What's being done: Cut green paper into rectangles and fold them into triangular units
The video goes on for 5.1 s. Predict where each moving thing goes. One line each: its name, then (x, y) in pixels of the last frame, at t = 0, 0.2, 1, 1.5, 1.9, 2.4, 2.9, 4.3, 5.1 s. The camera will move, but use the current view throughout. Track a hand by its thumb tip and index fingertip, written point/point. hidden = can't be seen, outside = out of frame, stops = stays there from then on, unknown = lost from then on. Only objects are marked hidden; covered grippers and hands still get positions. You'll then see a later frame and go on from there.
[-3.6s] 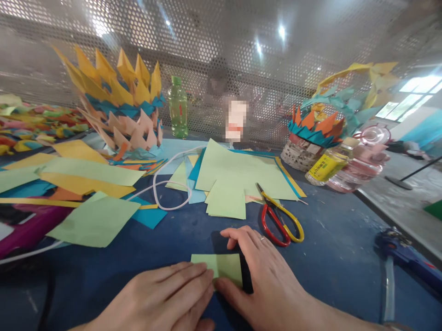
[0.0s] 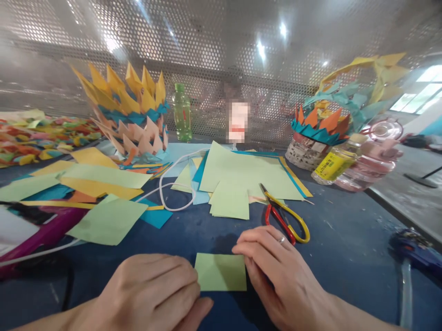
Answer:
small light green paper sheet: (221, 272) (221, 273) (220, 282) (223, 273) (220, 270) (215, 270) (213, 268) (215, 280) (217, 288)
left hand: (202, 294)/(204, 299) (198, 277)/(205, 277) (200, 270)/(205, 272) (209, 290)/(218, 301) (213, 292)/(210, 313) (215, 306)/(211, 311) (209, 308)/(197, 325) (202, 280)/(196, 309) (211, 275)/(203, 291)
right hand: (251, 260)/(235, 258) (244, 259)/(236, 250) (239, 274)/(230, 259) (247, 259)/(238, 275) (226, 304)/(231, 295) (221, 292)/(234, 295) (224, 284)/(238, 294) (223, 289)/(240, 297) (224, 290)/(236, 298)

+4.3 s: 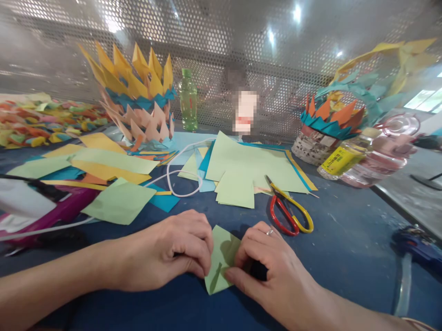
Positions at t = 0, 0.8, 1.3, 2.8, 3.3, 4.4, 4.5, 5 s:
left hand: (211, 258)/(205, 282) (218, 255)/(211, 268) (216, 255)/(212, 267) (221, 328)/(222, 291) (204, 317)/(220, 295) (204, 320)/(221, 299) (204, 323)/(222, 300) outside/(223, 298)
right hand: (229, 268)/(245, 275) (230, 269)/(241, 276) (231, 265)/(242, 273) (237, 257)/(243, 272) (233, 272)/(242, 269) (230, 270)/(227, 262) (228, 269)/(221, 267) (232, 278)/(220, 267)

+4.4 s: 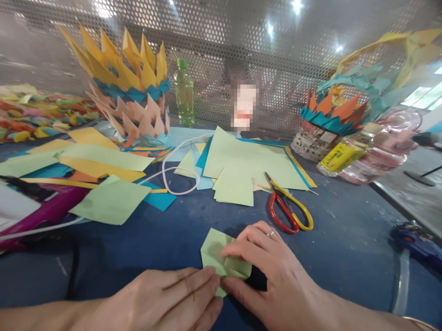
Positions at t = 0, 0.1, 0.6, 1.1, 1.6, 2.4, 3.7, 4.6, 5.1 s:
small light green paper sheet: (220, 259) (219, 253) (220, 254) (218, 251) (224, 266) (221, 256) (221, 258) (222, 264) (228, 262)
left hand: (201, 324)/(219, 302) (201, 327)/(220, 302) outside/(221, 301) (222, 327)/(225, 296) (221, 327)/(224, 300) (210, 299)/(223, 293) (197, 320)/(215, 288) unknown
right hand: (228, 271)/(225, 263) (226, 271)/(219, 269) (230, 281)/(218, 269) (226, 275)/(221, 272) (248, 272)/(214, 265) (240, 273)/(218, 273) (238, 283)/(220, 278) (252, 264)/(222, 260) (255, 240)/(241, 229)

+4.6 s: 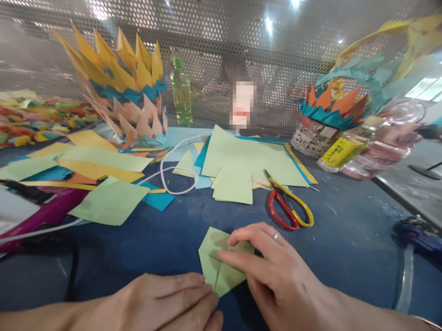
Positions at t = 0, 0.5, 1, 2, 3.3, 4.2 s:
small light green paper sheet: (220, 263) (226, 261) (224, 256) (223, 253) (220, 250) (220, 250)
right hand: (250, 262)/(220, 258) (253, 238)/(239, 227) (250, 246)/(237, 249) (235, 269)/(236, 274) (233, 253)/(242, 265) (231, 255)/(241, 264)

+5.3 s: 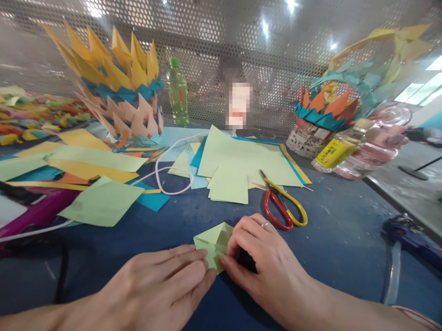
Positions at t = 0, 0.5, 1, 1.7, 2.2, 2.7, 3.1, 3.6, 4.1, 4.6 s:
small light green paper sheet: (215, 247) (216, 248) (218, 249) (221, 251) (220, 245) (218, 258) (215, 254) (213, 252) (213, 256) (217, 257)
right hand: (227, 253)/(235, 262) (231, 254)/(235, 254) (260, 241)/(236, 235) (245, 241)/(221, 220) (256, 245)/(225, 242) (227, 284)/(230, 279) (226, 265)/(236, 267) (221, 261)/(234, 266) (219, 262)/(232, 260) (218, 264)/(231, 260)

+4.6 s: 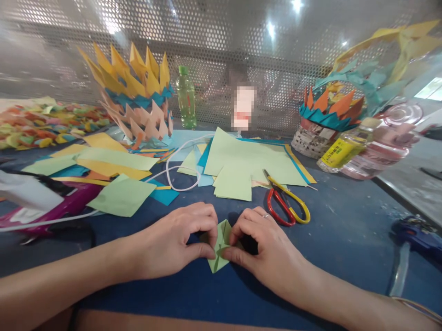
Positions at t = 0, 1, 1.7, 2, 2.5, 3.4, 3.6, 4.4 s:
left hand: (212, 246)/(211, 252) (216, 239)/(215, 247) (205, 285)/(224, 268) (211, 284)/(225, 268) (212, 275)/(223, 270) (185, 267)/(222, 267) (186, 274)/(215, 280) (190, 268)/(220, 271)
right hand: (222, 252)/(234, 249) (225, 247)/(235, 250) (225, 246)/(236, 249) (225, 247)/(235, 249) (235, 246)/(234, 237) (228, 252)/(232, 243) (228, 252)/(232, 243) (223, 252)/(233, 250)

